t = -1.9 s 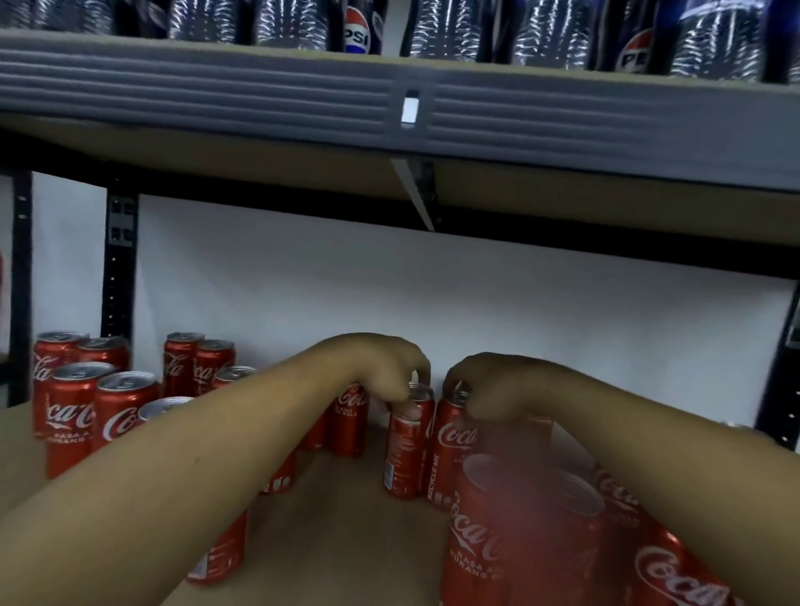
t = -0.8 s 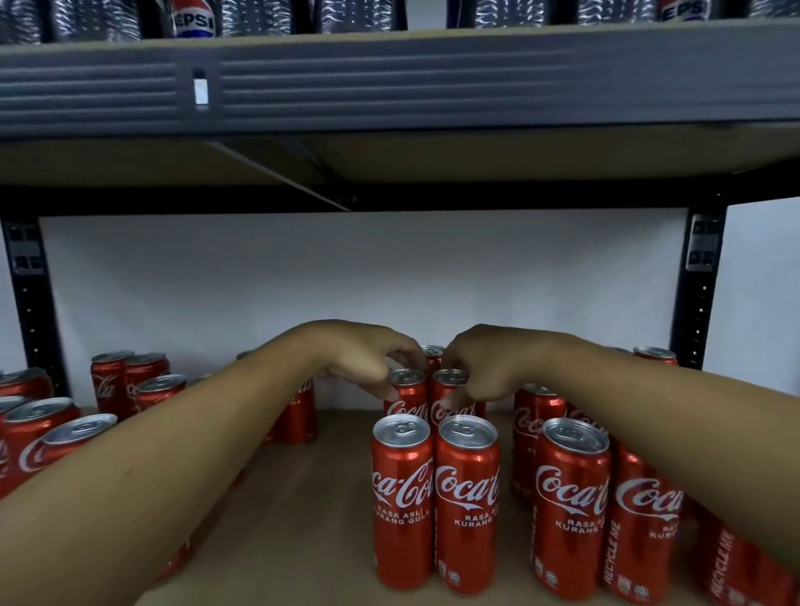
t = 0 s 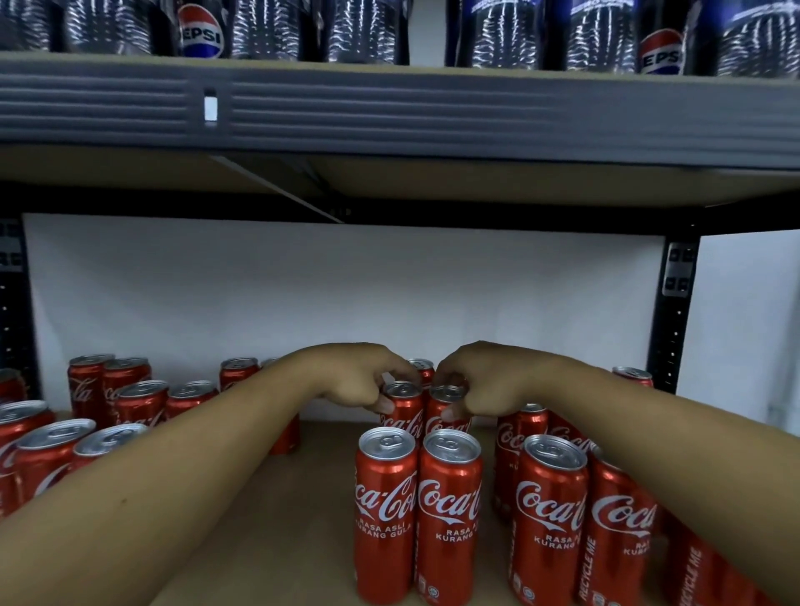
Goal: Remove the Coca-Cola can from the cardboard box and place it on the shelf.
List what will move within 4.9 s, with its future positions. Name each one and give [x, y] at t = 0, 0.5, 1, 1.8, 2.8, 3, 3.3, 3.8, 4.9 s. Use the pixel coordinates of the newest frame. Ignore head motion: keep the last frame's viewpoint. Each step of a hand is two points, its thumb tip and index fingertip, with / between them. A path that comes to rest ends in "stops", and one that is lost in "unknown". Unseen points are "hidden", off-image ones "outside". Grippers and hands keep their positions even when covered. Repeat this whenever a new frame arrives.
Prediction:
red Coca-Cola can: [448, 409] [477, 444] [477, 444] [477, 444] [477, 444] [477, 444] [477, 444] hidden hidden
red Coca-Cola can: hidden hidden [604, 395] [604, 395] [565, 302] [487, 308] [148, 495] [144, 528] [229, 495]
red Coca-Cola can: hidden hidden hidden [632, 391] [611, 320] [542, 333] [287, 506] [237, 515] [284, 497]
left hand: [392, 406]/[422, 380] [421, 385]/[436, 346] [616, 477]/[619, 406] [605, 384]/[590, 340] [572, 324]/[568, 280] [485, 349]/[497, 263] [154, 550]/[210, 360] [123, 492]/[187, 411] [187, 467]/[257, 431]
right hand: [440, 414]/[432, 385] [489, 379]/[478, 354] outside/[738, 423] [637, 374]/[623, 349] [617, 322]/[613, 267] [557, 329]/[555, 247] [303, 479]/[297, 332] [201, 464]/[226, 401] [258, 462]/[272, 421]

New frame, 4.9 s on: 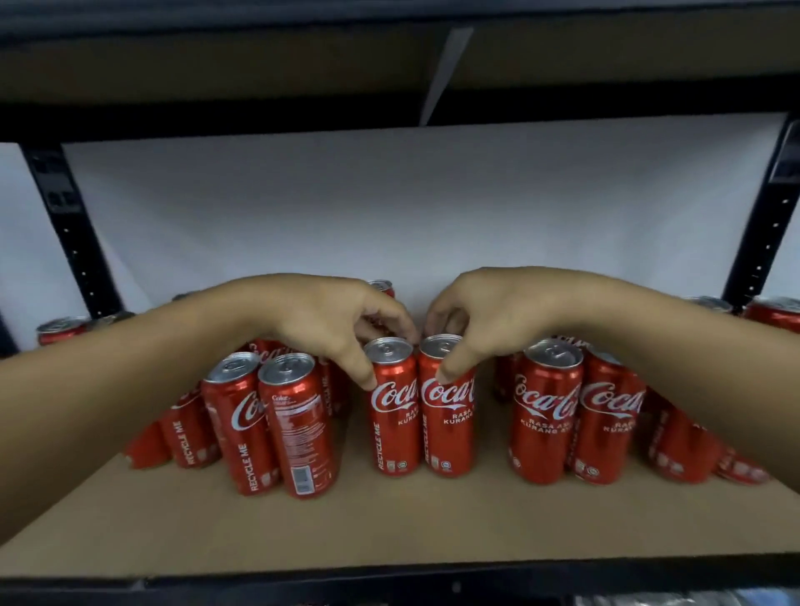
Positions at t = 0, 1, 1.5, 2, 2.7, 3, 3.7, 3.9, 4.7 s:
red Coca-Cola can: [392, 407] [393, 411] [394, 418] stops
red Coca-Cola can: [448, 406] [448, 410] [452, 416] stops
red Coca-Cola can: hidden hidden hidden hidden [244, 350] [263, 337] [372, 335] [386, 325] [392, 328]
red Coca-Cola can: hidden hidden hidden hidden [298, 350] [312, 334] [417, 325] [429, 323] [437, 325]
left hand: [365, 386]/[413, 350] [388, 376]/[403, 337] [388, 380]/[407, 343] [397, 393]/[412, 323] [242, 330]/[259, 294] [277, 336]/[285, 297] [392, 322]/[379, 313] [401, 320]/[399, 306] [407, 310]/[413, 294]
right hand: [438, 377]/[425, 340] [438, 387]/[431, 334] [443, 393]/[437, 340] [422, 407]/[428, 326] [294, 333]/[310, 312] [298, 331]/[310, 302] [400, 329]/[428, 316] [409, 328]/[436, 307] [430, 308]/[430, 291]

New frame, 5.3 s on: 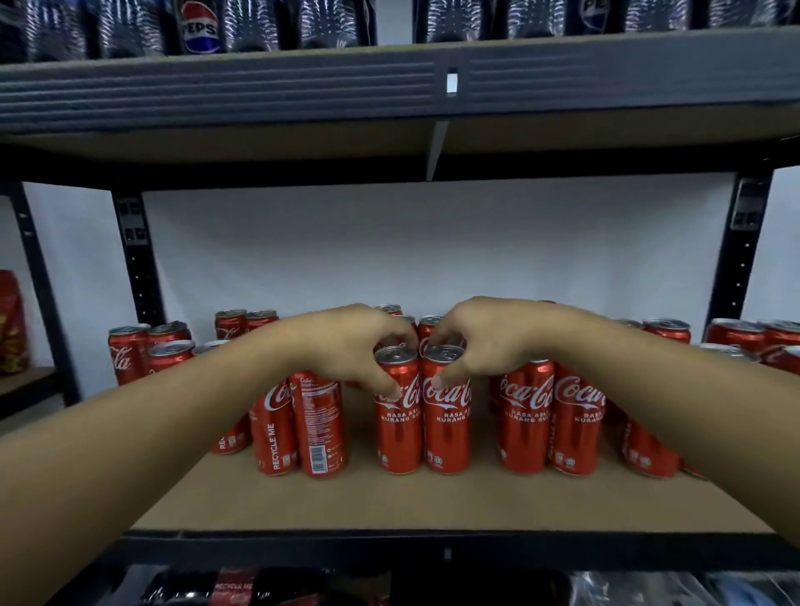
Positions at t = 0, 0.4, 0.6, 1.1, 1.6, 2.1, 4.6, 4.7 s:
red Coca-Cola can: [319, 424] [319, 424] [319, 424] [319, 424] [319, 424] [319, 424] [307, 405] [305, 406]
left hand: [406, 395]/[421, 347] [412, 375]/[427, 335] [410, 322]/[417, 300] [409, 347]/[417, 319] [413, 343]/[421, 316] [517, 340]/[515, 307] unknown
right hand: [429, 381]/[428, 348] [429, 355]/[438, 336] [452, 317]/[449, 296] [460, 339]/[443, 312] [433, 333]/[432, 305] [558, 326]/[539, 299] [299, 372]/[291, 346] [308, 379]/[288, 343]

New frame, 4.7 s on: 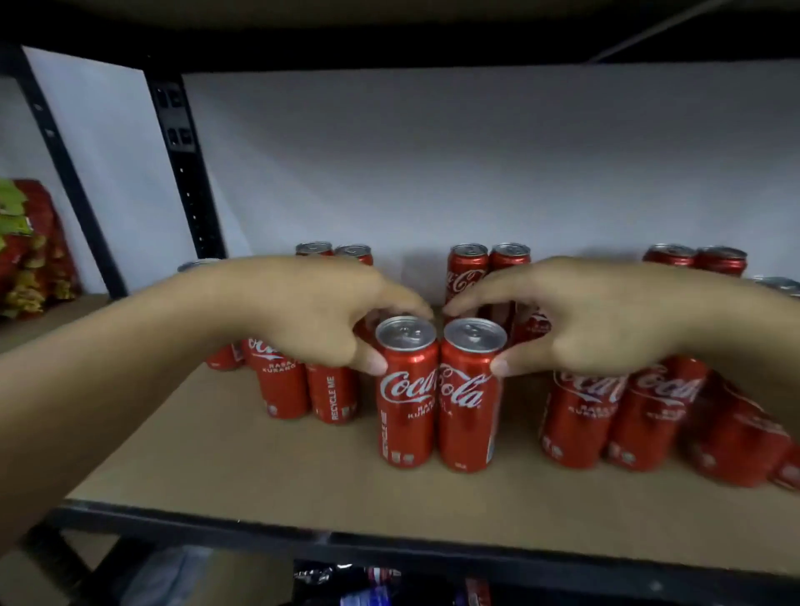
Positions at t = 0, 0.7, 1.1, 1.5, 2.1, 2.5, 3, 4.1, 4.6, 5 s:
red Coca-Cola can: [280, 376] [280, 376] [280, 376] [280, 376] [280, 376] [280, 376] [271, 368] [405, 295] [419, 289] [438, 303]
red Coca-Cola can: [332, 390] [332, 390] [332, 390] [332, 390] [332, 390] [332, 390] [327, 366] [457, 294] [467, 291] [484, 301]
left hand: [398, 375]/[407, 325] [401, 364]/[412, 324] [398, 364]/[415, 318] [413, 359]/[419, 315] [417, 352]/[425, 307] [418, 355]/[423, 291] [263, 326]/[283, 261] [420, 299]/[427, 270] [434, 294]/[439, 269] [436, 281]/[443, 236]
right hand: [486, 365]/[440, 306] [464, 391]/[434, 299] [478, 388]/[438, 272] [462, 375]/[450, 278] [468, 370]/[461, 291] [471, 370]/[465, 279] [303, 328]/[324, 261] [422, 291]/[454, 282] [445, 293]/[454, 265] [478, 265]/[486, 253]

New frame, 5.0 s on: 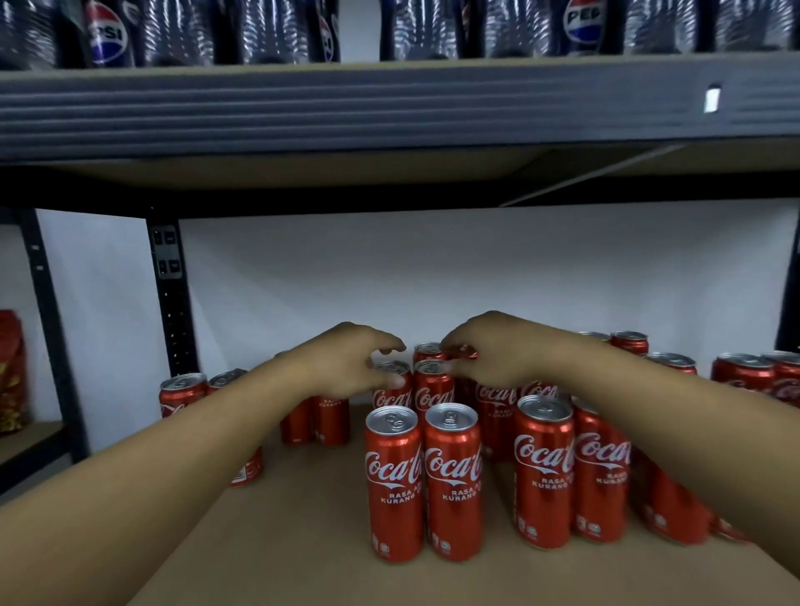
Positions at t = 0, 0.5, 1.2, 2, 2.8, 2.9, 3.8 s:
red Coca-Cola can: [498, 419] [498, 419] [498, 419] [514, 387] stops
red Coca-Cola can: [539, 390] [539, 390] [539, 390] [556, 380] stops
red Coca-Cola can: [594, 337] [594, 337] [594, 337] [594, 337] [594, 337] [594, 337] [583, 318]
red Coca-Cola can: [629, 342] [629, 342] [629, 342] [629, 342] [629, 342] [629, 342] [620, 320]
left hand: [405, 379]/[407, 340] [449, 446]/[450, 383] [506, 356]/[499, 333] [527, 387]/[525, 365] [599, 337]/[590, 315] [609, 340]/[597, 313] [596, 321]/[591, 298]
right hand: [439, 362]/[444, 352] [604, 448]/[567, 388] [576, 349]/[552, 323] [553, 373]/[529, 352] [651, 326]/[646, 313] [653, 335]/[641, 314] [626, 311]/[615, 293]

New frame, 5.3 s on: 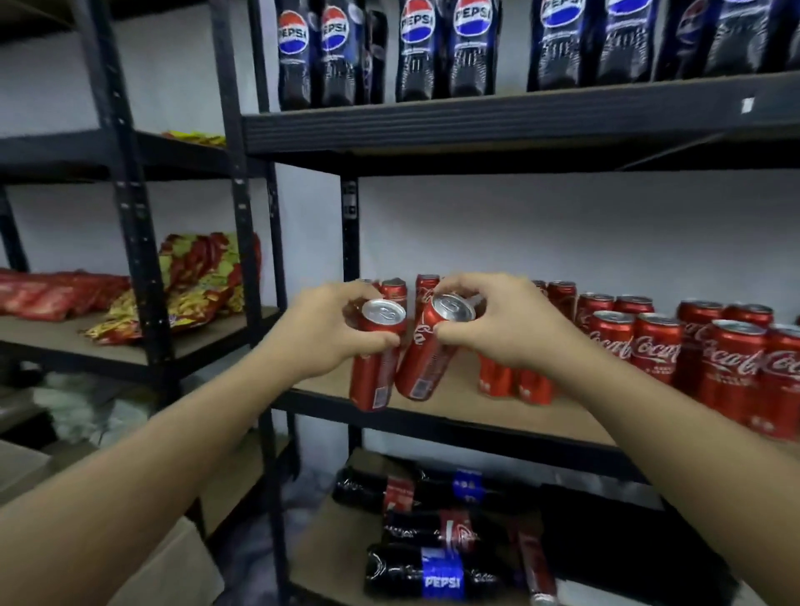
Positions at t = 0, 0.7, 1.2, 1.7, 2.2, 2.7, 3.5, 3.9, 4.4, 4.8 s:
red Coca-Cola can: [376, 355] [397, 305] [409, 302] [409, 316] [407, 319] [408, 322] [410, 327] [414, 335] stops
red Coca-Cola can: [430, 349] [430, 318] [440, 321] [441, 321] [440, 328] [440, 331] [442, 333] [448, 338] stops
left hand: [399, 341]/[391, 302] [413, 302]/[406, 287] [423, 300]/[413, 286] [409, 325]/[419, 288] [413, 314]/[418, 288] [408, 298]/[410, 285] [416, 310]/[421, 296] [416, 317]/[426, 299] [419, 280]/[427, 266] [419, 289]/[442, 264]
right hand: [440, 328]/[431, 296] [434, 306]/[418, 287] [449, 305]/[424, 284] [433, 306]/[424, 267] [441, 314]/[420, 269] [436, 314]/[421, 271] [434, 310]/[423, 272] [438, 311]/[426, 275] [440, 270]/[440, 265] [447, 286]/[445, 268]

